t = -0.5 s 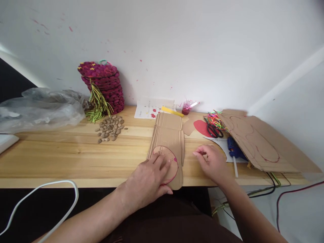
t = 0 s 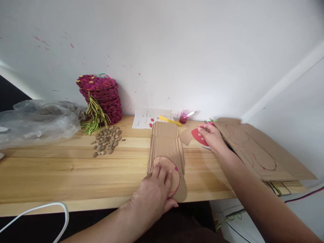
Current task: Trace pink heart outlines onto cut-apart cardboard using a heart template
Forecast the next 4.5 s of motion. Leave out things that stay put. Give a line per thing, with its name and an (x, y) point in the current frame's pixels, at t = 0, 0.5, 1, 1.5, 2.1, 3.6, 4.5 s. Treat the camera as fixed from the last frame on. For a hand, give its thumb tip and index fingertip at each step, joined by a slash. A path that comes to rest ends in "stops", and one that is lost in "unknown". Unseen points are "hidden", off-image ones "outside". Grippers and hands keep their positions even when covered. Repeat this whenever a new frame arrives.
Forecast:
pink-stained white pen: (189, 115) (189, 114) (187, 110) (188, 110) (190, 109) (154, 152) (152, 153)
round pink-edged cardboard template: (167, 175) (168, 170) (169, 166) (169, 168) (169, 167) hidden hidden
long cardboard piece: (167, 157) (167, 153) (167, 149) (167, 149) (165, 147) (160, 143) (160, 143)
left hand: (177, 204)/(170, 172) (180, 196)/(174, 167) (181, 185)/(173, 165) (172, 177)/(173, 167) (171, 177)/(174, 167) (172, 180)/(175, 168) (173, 181)/(177, 169)
right hand: (197, 127)/(198, 127) (189, 111)/(190, 111) (188, 106)/(188, 108) (189, 107)/(189, 108) (194, 104)/(194, 105) (153, 147)/(156, 151) (151, 147)/(155, 151)

